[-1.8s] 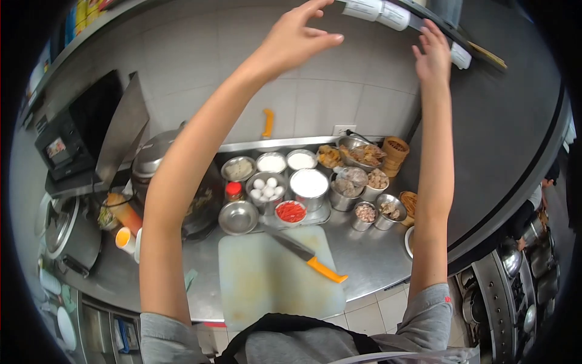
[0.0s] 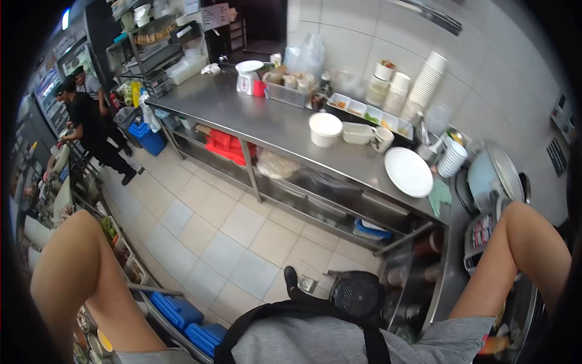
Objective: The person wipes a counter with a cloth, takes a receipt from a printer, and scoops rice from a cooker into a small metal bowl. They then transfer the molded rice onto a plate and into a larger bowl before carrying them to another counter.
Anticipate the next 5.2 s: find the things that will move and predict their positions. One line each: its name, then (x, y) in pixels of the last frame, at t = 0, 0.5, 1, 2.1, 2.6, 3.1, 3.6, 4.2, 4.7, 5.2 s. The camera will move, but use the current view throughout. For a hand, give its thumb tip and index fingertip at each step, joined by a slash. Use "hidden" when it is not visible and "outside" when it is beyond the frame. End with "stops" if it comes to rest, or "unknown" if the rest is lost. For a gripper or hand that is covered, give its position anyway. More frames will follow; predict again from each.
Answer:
white paper bowl: (325, 127) (325, 127) (325, 127) (325, 127) (325, 127) (325, 127) (325, 127) (325, 127) (333, 139) (366, 142)
white paper bowl: hidden hidden hidden hidden hidden hidden hidden hidden (333, 138) (356, 148)

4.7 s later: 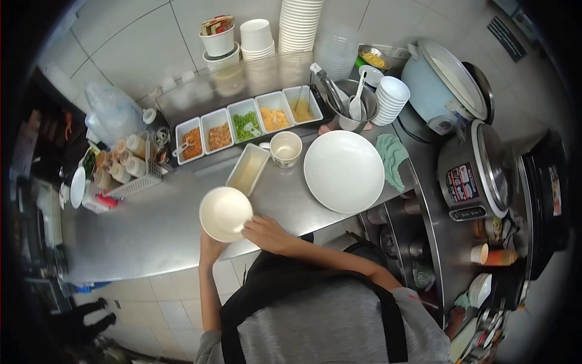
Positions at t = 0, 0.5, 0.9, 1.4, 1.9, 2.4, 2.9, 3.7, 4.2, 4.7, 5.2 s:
white paper bowl: (226, 214) (272, 208) (286, 200) (285, 188) stops
white paper bowl: (226, 221) (266, 225) (236, 219) (238, 207) stops
white plastic rice paddle: (356, 102) (356, 102) (356, 102) (356, 102) (417, 74) (458, 58) (451, 76) (449, 63) (441, 51) (459, 76) (463, 74)
left hand: (233, 239)/(212, 212) (281, 240)/(244, 215) (252, 238)/(225, 220) (208, 255)/(184, 237) (378, 111)/(378, 93) (445, 109)/(437, 90) (454, 104)/(435, 76) unknown
right hand: (250, 238)/(250, 235) (295, 235)/(293, 232) (310, 224)/(304, 220) (388, 140)/(384, 129) (365, 83)/(363, 84) (462, 59)/(461, 61) (455, 72)/(456, 74) (452, 64)/(452, 65) (434, 57)/(435, 59) (455, 77)/(454, 77) (469, 83)/(470, 85)

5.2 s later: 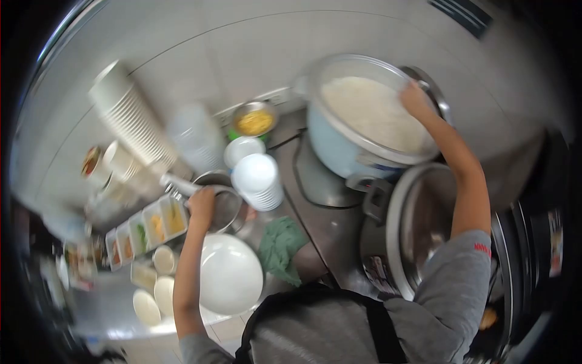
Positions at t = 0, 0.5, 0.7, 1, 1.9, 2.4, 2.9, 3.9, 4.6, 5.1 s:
white plastic rice paddle: (392, 90) (401, 84) (396, 86) (399, 118) (406, 86) (404, 115) (409, 126) (404, 130) (404, 95) (388, 108)
small metal bowl: (225, 208) (219, 203) (220, 204) (221, 206) (294, 239) (292, 238) (293, 242) (300, 187) (374, 102) (359, 90)
left hand: (210, 200)/(208, 195) (201, 199)/(201, 185) (196, 201)/(194, 185) (202, 217)/(199, 201) (286, 239)/(291, 231) (280, 241)/(285, 229) (285, 243)/(289, 234) (264, 190)/(288, 172) (367, 84)/(360, 80) (339, 69)/(351, 72)
right hand: (407, 101)/(410, 102) (402, 84)/(404, 85) (389, 91)/(392, 93) (402, 110)/(404, 112) (407, 88)/(409, 88) (403, 121)/(405, 121) (418, 124)/(417, 123) (405, 133)/(406, 135) (413, 98)/(412, 104) (394, 105)/(392, 106)

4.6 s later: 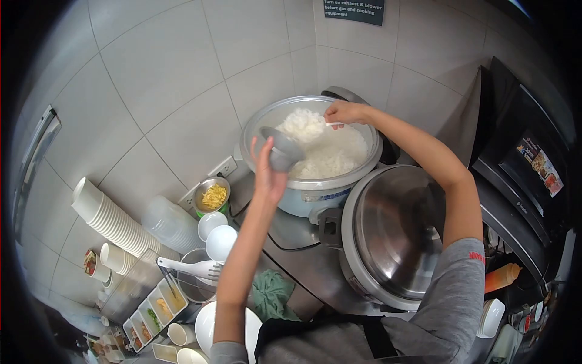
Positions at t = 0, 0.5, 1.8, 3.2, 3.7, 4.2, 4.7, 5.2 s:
white plastic rice paddle: (314, 126) (311, 142) (285, 118) (281, 130) (288, 141) (284, 139) (278, 129) (278, 122)
small metal bowl: (282, 149) (268, 144) (272, 140) (274, 143) (279, 146) (277, 146) (274, 141) (271, 142)
left hand: (266, 139)/(267, 135) (243, 136)/(261, 129) (248, 130)/(263, 126) (255, 136)/(252, 130) (261, 129)/(268, 130) (256, 124)/(277, 127) (248, 128)/(274, 127) (248, 134)/(260, 126)
right hand: (327, 122)/(330, 128) (319, 135)/(318, 136) (308, 133)/(299, 127) (296, 131)/(287, 129) (292, 137)/(285, 140) (291, 137)/(282, 137) (295, 135)/(281, 130) (294, 132)/(283, 131)

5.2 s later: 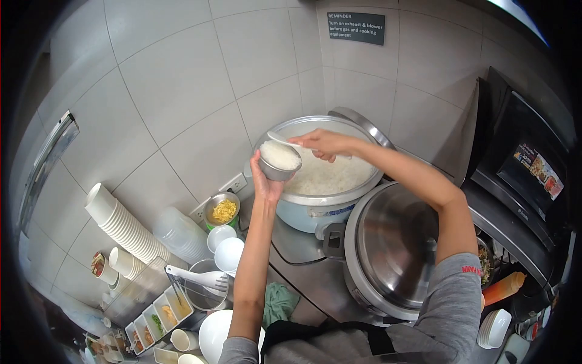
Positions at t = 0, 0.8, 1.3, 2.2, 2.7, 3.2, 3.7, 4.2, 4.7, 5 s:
white plastic rice paddle: (286, 141) (280, 148) (253, 164) (150, 322) (252, 309) (224, 340) (201, 325) (269, 319) (160, 337) outside
small metal bowl: (279, 160) (276, 155) (247, 175) (157, 359) (226, 340) (204, 356) (220, 363) outside outside hidden
large white plate: (231, 339) (231, 339) (231, 339) (231, 339) (231, 339) (231, 339) (231, 339) (245, 334) (176, 360) outside
left hand: (258, 152)/(269, 145) (267, 155)/(249, 145) (224, 175)/(236, 161) outside/(148, 348) (239, 344)/(219, 337) (196, 356)/(202, 353) outside/(212, 358) outside unknown
right hand: (300, 150)/(290, 150) (290, 147)/(284, 154) (268, 168)/(263, 165) (168, 339)/(168, 332) (254, 323)/(253, 324) (239, 351)/(237, 345) (223, 347)/(223, 340) (269, 339)/(278, 336) outside/(184, 348) outside

